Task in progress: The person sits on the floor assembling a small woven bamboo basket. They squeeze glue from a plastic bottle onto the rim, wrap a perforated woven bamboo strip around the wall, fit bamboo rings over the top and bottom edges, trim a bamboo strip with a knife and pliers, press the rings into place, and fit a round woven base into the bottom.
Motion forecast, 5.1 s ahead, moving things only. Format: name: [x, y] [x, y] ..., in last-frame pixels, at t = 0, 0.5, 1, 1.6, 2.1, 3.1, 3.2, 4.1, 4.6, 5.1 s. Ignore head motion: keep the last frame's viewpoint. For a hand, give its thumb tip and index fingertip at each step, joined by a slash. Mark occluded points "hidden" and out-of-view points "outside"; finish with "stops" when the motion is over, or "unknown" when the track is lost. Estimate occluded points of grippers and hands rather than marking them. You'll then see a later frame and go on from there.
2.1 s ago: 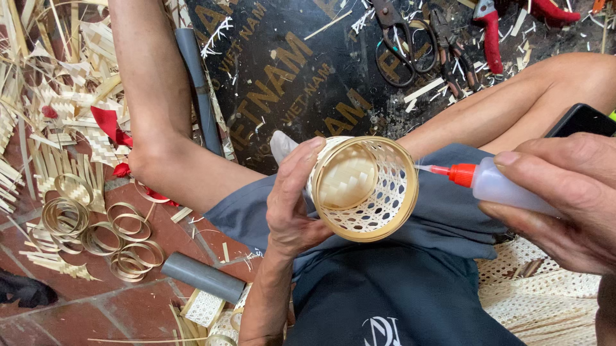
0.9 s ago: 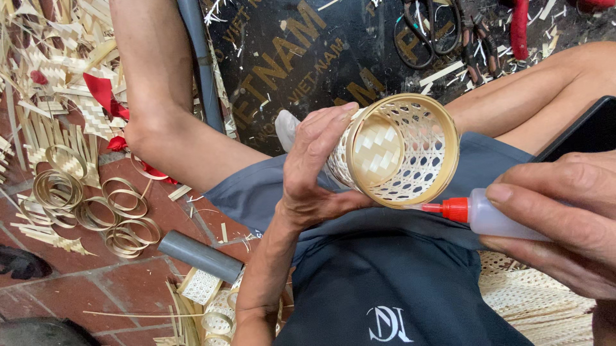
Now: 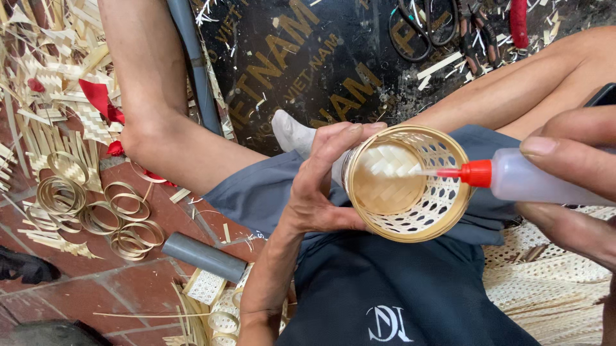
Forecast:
small woven bamboo basket: [406, 182] [403, 186] [401, 203] [400, 190] [399, 188] [381, 198] [375, 149] [354, 102] [350, 108] [355, 112]
plastic glue bottle with red cap: [534, 177] [447, 183] [403, 172] [416, 181] [400, 190] [371, 201] [439, 199] [411, 148] [416, 114] [407, 104]
left hand: [375, 228]/[363, 131] [380, 219]/[366, 131] [379, 243]/[375, 144] [381, 224]/[360, 148] [380, 214]/[350, 146] [375, 212]/[351, 142] [366, 197]/[329, 112] [304, 125]/[366, 102] [305, 122]/[366, 104] [311, 131]/[364, 102]
right hand: [534, 202]/[546, 138] [467, 210]/[457, 175] [447, 231]/[414, 179] [468, 233]/[426, 180] [449, 249]/[400, 186] [394, 223]/[378, 190] [409, 197]/[396, 163] [420, 166]/[429, 122] [417, 132]/[444, 92] [415, 125]/[442, 91]

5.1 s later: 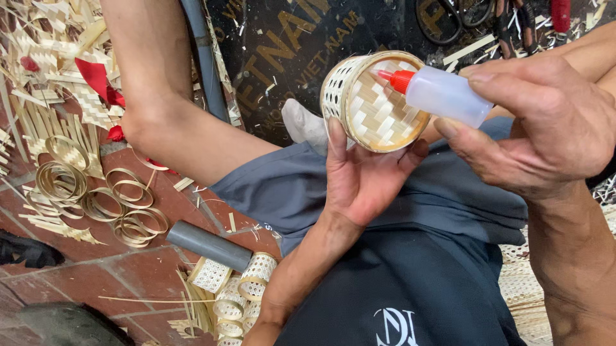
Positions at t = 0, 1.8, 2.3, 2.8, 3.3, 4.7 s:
small woven bamboo basket: [375, 101] [343, 39] [343, 39] [354, 34] [217, 256] hidden
left hand: [327, 121]/[384, 89] [312, 83]/[292, 57] [304, 95]/[303, 87] [337, 58]/[320, 53] [213, 268]/[202, 267] [286, 62]/[288, 52]

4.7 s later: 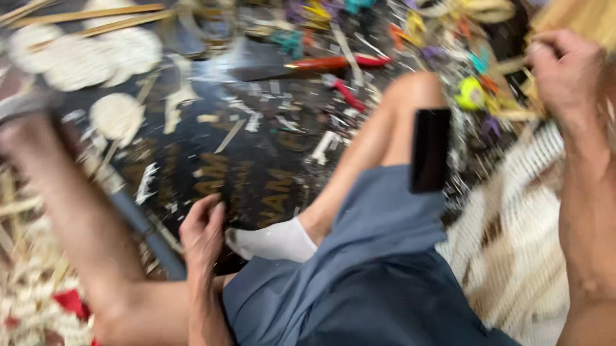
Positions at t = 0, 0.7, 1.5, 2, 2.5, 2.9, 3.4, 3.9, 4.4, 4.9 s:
perforated woven bamboo strip: hidden [514, 173] [494, 251] [482, 106] [264, 170] [126, 262] [157, 252] [173, 251] [197, 245] [208, 256]
black metal scissors: [279, 116] [279, 116] [279, 116] [279, 116] [279, 116] [271, 108] [287, 163] [274, 195] [288, 196] [293, 190]
left hand: [220, 205]/[219, 197] [211, 213]/[210, 205] [216, 211]/[215, 202] [267, 199]/[267, 190] [260, 230]/[267, 206] [209, 215]/[208, 206] [193, 203]/[192, 188] [228, 194]/[208, 187] [237, 202]/[228, 192] [258, 204]/[246, 194]
right hand: [539, 54]/[532, 49] [486, 192]/[526, 192] [498, 228]/[500, 226] [558, 80]/[541, 88] [269, 69]/[277, 86] [287, 127]/[280, 95] [296, 189]/[288, 178] [295, 229]/[270, 200] [301, 221]/[290, 211] [302, 213]/[296, 206]

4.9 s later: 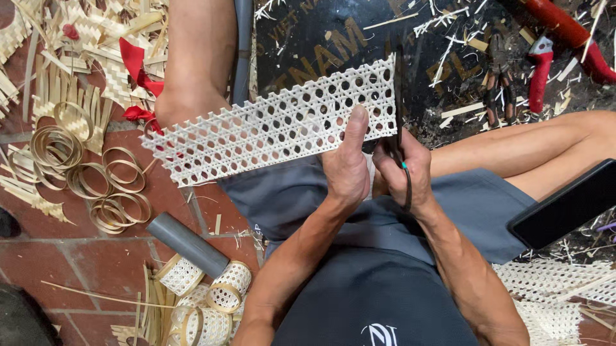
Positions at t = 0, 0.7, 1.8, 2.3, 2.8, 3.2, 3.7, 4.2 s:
perforated woven bamboo strip: [274, 123] [277, 132] [388, 99] [355, 156] [350, 144] [360, 148] [352, 129] [341, 96]
black metal scissors: [398, 130] [405, 121] [466, 69] stops
left hand: [357, 114]/[350, 96] [357, 124]/[354, 109] [383, 114]/[417, 88] [333, 106]/[349, 95] [324, 133]/[339, 114] [337, 172]/[360, 152] [327, 162]/[304, 116] [329, 133]/[318, 103]
right hand: [379, 156]/[379, 146] [381, 153]/[378, 130] [465, 153]/[481, 136] [381, 248]/[368, 237] [367, 153]/[367, 146] [379, 120]/[363, 120] [371, 130]/[374, 101] [359, 119]/[357, 107]

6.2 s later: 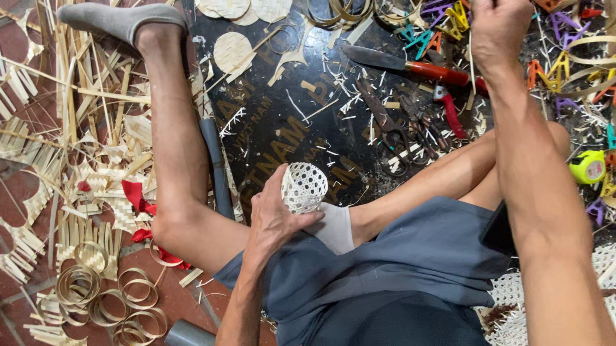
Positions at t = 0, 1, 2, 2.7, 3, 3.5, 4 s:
perforated woven bamboo strip: [303, 187] [306, 189] [310, 211] [309, 224] [313, 224] [315, 212] [328, 174]
wide bamboo ring: hidden [366, 138] [313, 204] [312, 218] [311, 220] [315, 204] [323, 148]
left hand: [320, 215]/[285, 164] [322, 225]/[273, 171] [324, 230]/[282, 202] [325, 257]/[287, 205] [294, 216]/[294, 200] [280, 195]/[291, 182] [315, 179]/[301, 153]

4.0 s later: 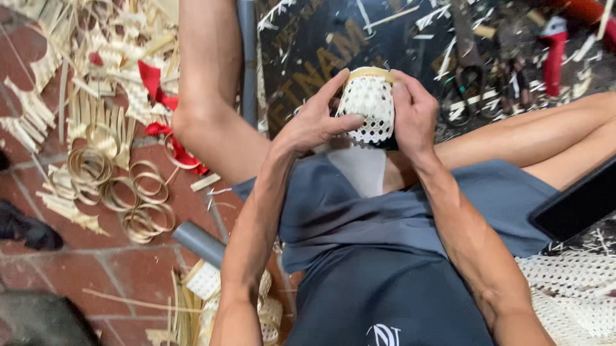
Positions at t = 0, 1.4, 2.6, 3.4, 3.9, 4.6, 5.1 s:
perforated woven bamboo strip: [368, 108] [369, 93] [374, 93] [402, 82] stops
wide bamboo ring: [371, 76] [369, 91] [374, 93] [390, 84] stops
thin bamboo ring: [146, 176] [146, 176] [146, 176] [146, 176] [145, 173] [149, 168] [214, 146]
left hand: [357, 109]/[346, 76] [353, 63]/[356, 70] [356, 83]/[349, 53] [316, 106]/[288, 77] [143, 170]/[137, 175] [168, 174]/[164, 167] [165, 173]/[162, 169]
right hand: [391, 75]/[389, 62] [398, 60]/[393, 72] [390, 88]/[401, 52] [424, 67]/[419, 54] [470, 70]/[462, 71] [439, 83]/[436, 77] [458, 79]/[453, 80]

